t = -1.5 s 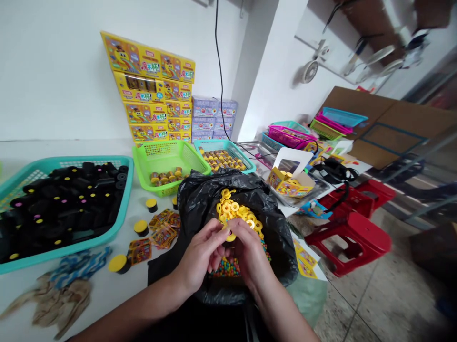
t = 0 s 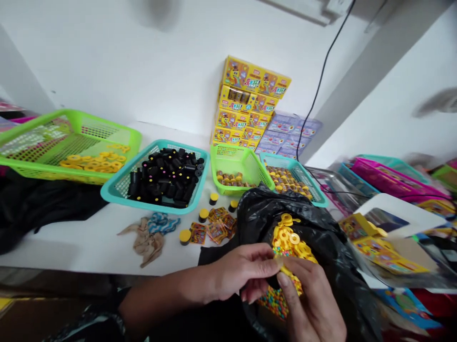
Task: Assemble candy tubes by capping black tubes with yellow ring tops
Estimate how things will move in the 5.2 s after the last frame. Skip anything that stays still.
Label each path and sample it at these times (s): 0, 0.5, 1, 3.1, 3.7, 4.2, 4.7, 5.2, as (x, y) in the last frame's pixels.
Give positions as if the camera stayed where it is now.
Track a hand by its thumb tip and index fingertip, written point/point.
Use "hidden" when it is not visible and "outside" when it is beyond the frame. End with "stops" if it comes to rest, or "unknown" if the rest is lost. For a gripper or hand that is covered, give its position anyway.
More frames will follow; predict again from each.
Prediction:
black candy tube: (276, 277) (211, 242) hidden (221, 205) stops
yellow ring top: (287, 274) (216, 238) (229, 205) (222, 201) stops
black candy tube: hidden hidden hidden (227, 207) (285, 279) (286, 283) (281, 254) (279, 259)
left hand: (284, 264)/(280, 273) (223, 252)/(217, 245) (222, 210)/(228, 204) (235, 218)/(226, 208) (280, 251)/(275, 256) (282, 268)/(280, 268) (298, 269)/(287, 260) (294, 273)/(281, 261)
right hand: (283, 278)/(280, 264) (270, 267)/(265, 260) (259, 267)/(253, 265) (257, 270)/(258, 259) (285, 283)/(283, 274) (280, 293)/(278, 276) (290, 276)/(292, 269) (293, 266)/(287, 258)

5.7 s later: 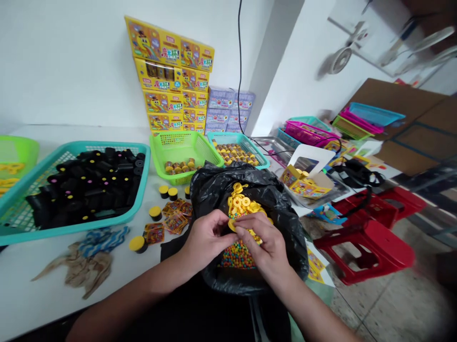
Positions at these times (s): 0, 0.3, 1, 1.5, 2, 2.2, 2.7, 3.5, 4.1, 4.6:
black candy tube: (226, 228) (227, 229) (234, 237) (237, 233) (237, 232) (238, 237) (239, 238) (222, 241) (200, 261) (134, 255)
yellow ring top: (234, 225) (235, 227) (242, 226) (242, 226) (243, 225) (242, 227) (241, 227) (231, 235) (210, 256) (147, 247)
left hand: (240, 236)/(232, 231) (243, 238)/(234, 230) (236, 223)/(231, 235) (249, 237)/(240, 236) (246, 232)/(239, 237) (240, 222)/(236, 233) (240, 222)/(235, 234) (227, 226)/(225, 237) (209, 251)/(208, 256) (153, 254)/(146, 250)
right hand: (238, 231)/(234, 232) (237, 225)/(238, 219) (238, 225)/(238, 222) (244, 217)/(241, 222) (243, 217)/(242, 224) (241, 218)/(239, 225) (243, 217)/(242, 227) (228, 229)/(226, 230) (201, 256)/(210, 247) (186, 261)/(189, 260)

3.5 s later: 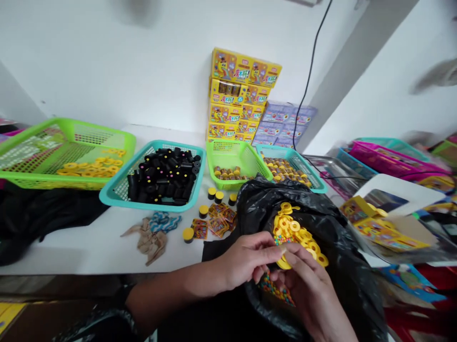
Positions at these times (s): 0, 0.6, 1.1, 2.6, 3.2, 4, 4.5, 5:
black candy tube: (276, 263) (253, 275) (191, 244) (199, 232) stops
yellow ring top: (284, 259) (260, 274) (199, 240) (198, 227) stops
left hand: (287, 250)/(278, 260) (267, 270)/(259, 273) (204, 249)/(198, 243) (157, 197)/(160, 196) (286, 263)/(271, 249) (279, 253)/(275, 247) (297, 266)/(288, 250) (296, 272)/(287, 255)
right hand: (285, 253)/(279, 252) (256, 271)/(259, 263) (235, 269)/(235, 268) (240, 266)/(240, 276) (279, 261)/(273, 243) (280, 264)/(284, 253) (309, 260)/(310, 257) (318, 278)/(313, 276)

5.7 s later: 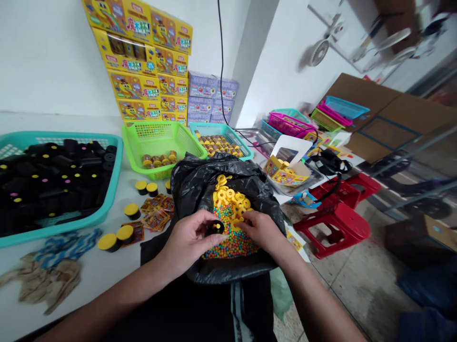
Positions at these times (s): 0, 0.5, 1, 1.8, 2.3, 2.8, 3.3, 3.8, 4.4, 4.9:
black candy tube: (215, 227) (216, 229) (215, 231) (209, 230) (211, 230) (218, 225) (224, 231) hidden hidden (225, 230)
yellow ring top: hidden (250, 210) (224, 229) (218, 229) (219, 227) (227, 223) (229, 222) (228, 226) (228, 223) (228, 220)
left hand: (225, 237)/(220, 224) (228, 238)/(221, 226) (231, 241)/(223, 229) (224, 235)/(221, 224) (225, 237)/(216, 228) (230, 232)/(224, 224) (229, 214)/(225, 224) (226, 215)/(225, 224) stops
right hand: (241, 225)/(243, 229) (244, 210)/(247, 219) (229, 220)/(234, 225) (223, 230)/(223, 232) (217, 222)/(220, 223) (223, 220)/(222, 219) (231, 212)/(229, 218) (228, 216)/(229, 220) (223, 216)/(226, 216) (230, 209)/(226, 218)

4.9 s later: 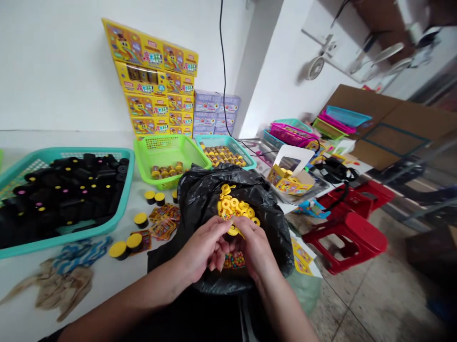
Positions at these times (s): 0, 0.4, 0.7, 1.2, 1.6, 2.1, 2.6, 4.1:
black candy tube: (229, 238) (228, 235) (225, 235) (228, 235) (227, 233) (227, 232) (226, 234) (216, 241)
yellow ring top: (233, 229) (231, 225) (229, 223) (234, 224) (234, 226) (233, 227) (231, 223) (221, 235)
left hand: (230, 220)/(231, 232) (228, 217)/(228, 229) (229, 214)/(225, 230) (231, 221)/(229, 230) (240, 234)/(232, 232) (238, 233)/(231, 235) (227, 220)/(226, 231) (220, 228)/(219, 235)
right hand: (234, 217)/(230, 227) (234, 223)/(232, 223) (228, 221)/(227, 228) (231, 224)/(229, 224) (236, 220)/(240, 227) (237, 222)/(243, 229) (227, 221)/(228, 229) (226, 232)/(220, 229)

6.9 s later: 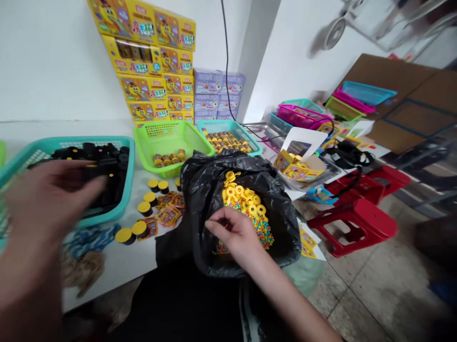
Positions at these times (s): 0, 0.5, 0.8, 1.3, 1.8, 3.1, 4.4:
black candy tube: hidden (245, 225) (230, 231) (230, 221) (225, 215) (226, 218) (223, 228)
yellow ring top: hidden hidden hidden hidden hidden (234, 215) (229, 224)
right hand: (206, 223)/(210, 226) (244, 230)/(241, 222) (229, 239)/(226, 230) (234, 229)/(235, 221) (241, 227)/(239, 219) (234, 208)/(237, 216) (227, 218)/(231, 215)

